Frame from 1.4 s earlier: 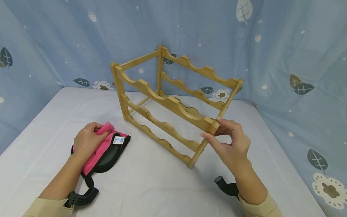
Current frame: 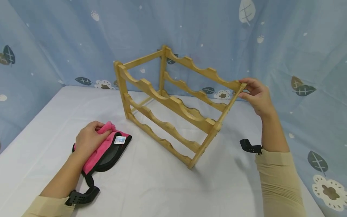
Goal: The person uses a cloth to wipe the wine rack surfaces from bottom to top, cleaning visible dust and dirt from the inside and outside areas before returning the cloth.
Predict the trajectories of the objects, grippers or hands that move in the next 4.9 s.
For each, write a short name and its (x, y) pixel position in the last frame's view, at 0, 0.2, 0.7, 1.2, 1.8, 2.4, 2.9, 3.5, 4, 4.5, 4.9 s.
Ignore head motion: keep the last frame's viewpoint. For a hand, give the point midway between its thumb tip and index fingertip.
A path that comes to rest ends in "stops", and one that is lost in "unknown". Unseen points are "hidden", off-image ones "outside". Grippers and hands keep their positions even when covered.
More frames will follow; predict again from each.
wooden wine rack: (176, 105) (181, 106) (194, 109) (198, 108) (185, 107) (173, 105) stops
pink cloth with black trim: (107, 149) (107, 149) (107, 149) (108, 150) (108, 153) (105, 155) (103, 153) (103, 142) (112, 132) (117, 146) (121, 157)
left hand: (105, 129) (105, 130) (105, 129) (114, 131) (114, 135) (109, 136) (109, 134) (102, 123) (116, 113) (121, 128) (126, 139)
right hand: (240, 87) (244, 92) (258, 103) (260, 110) (233, 112) (214, 111) (219, 116) stops

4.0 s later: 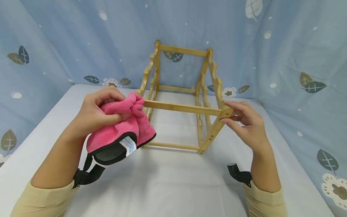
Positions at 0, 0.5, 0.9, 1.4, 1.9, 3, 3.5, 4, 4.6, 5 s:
pink cloth with black trim: (120, 128) (125, 142) (128, 153) (128, 161) (127, 168) (173, 156) (202, 139) (211, 139) (205, 150) (198, 162)
left hand: (124, 111) (128, 124) (133, 136) (136, 145) (139, 153) (181, 144) (215, 130) (224, 123) (218, 135) (213, 145)

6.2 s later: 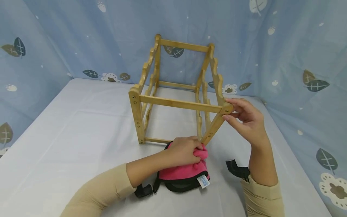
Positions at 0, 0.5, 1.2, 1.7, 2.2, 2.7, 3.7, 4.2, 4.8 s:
pink cloth with black trim: (184, 168) (192, 153) (205, 137) (181, 133) (143, 128) (155, 147) (179, 167) (173, 166) (165, 167)
left hand: (200, 156) (205, 137) (212, 120) (185, 114) (142, 108) (158, 132) (194, 154) (187, 152) (175, 151)

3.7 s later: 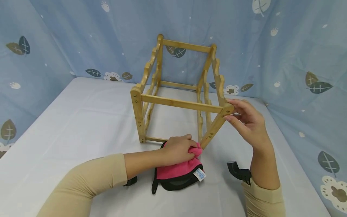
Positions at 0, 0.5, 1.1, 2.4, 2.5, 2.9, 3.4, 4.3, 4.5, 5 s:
wooden wine rack: (179, 99) (179, 99) (179, 99) (179, 99) (179, 99) (179, 99) (182, 107) (183, 110) stops
pink cloth with black trim: (179, 166) (174, 166) (166, 167) (156, 163) (165, 161) (186, 138) (183, 120) (199, 89) (201, 83) (204, 81)
left hand: (194, 154) (188, 152) (176, 150) (162, 146) (170, 143) (193, 121) (186, 98) (204, 69) (206, 63) (211, 59)
right hand: (228, 111) (228, 111) (228, 110) (223, 109) (224, 109) (225, 111) (232, 118) (234, 125) (234, 127) (235, 133)

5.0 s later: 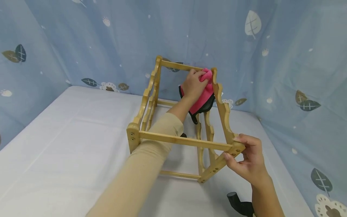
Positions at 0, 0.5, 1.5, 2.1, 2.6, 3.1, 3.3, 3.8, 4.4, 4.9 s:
wooden wine rack: (180, 126) (178, 128) (178, 128) (176, 128) (176, 126) (176, 126) (176, 125) (173, 128) stops
pink cloth with black trim: (200, 94) (195, 93) (175, 88) (186, 117) (189, 119) (189, 119) (188, 119) (182, 118) (165, 115) (165, 115)
left hand: (207, 74) (196, 71) (164, 72) (181, 100) (186, 104) (187, 107) (185, 107) (175, 106) (154, 104) (157, 102)
right hand: (231, 149) (230, 152) (229, 152) (229, 152) (227, 151) (227, 150) (227, 150) (228, 151) (225, 152) (224, 152)

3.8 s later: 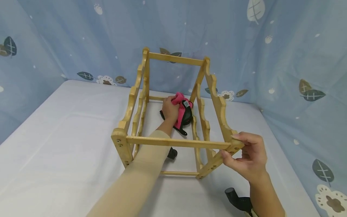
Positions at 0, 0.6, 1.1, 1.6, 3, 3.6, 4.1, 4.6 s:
pink cloth with black trim: (182, 112) (164, 109) (164, 109) (172, 106) (195, 84) (194, 97) (195, 110) (195, 134)
left hand: (175, 99) (152, 98) (156, 95) (167, 91) (199, 67) (202, 80) (205, 96) (208, 126)
right hand: (229, 145) (227, 146) (226, 146) stops

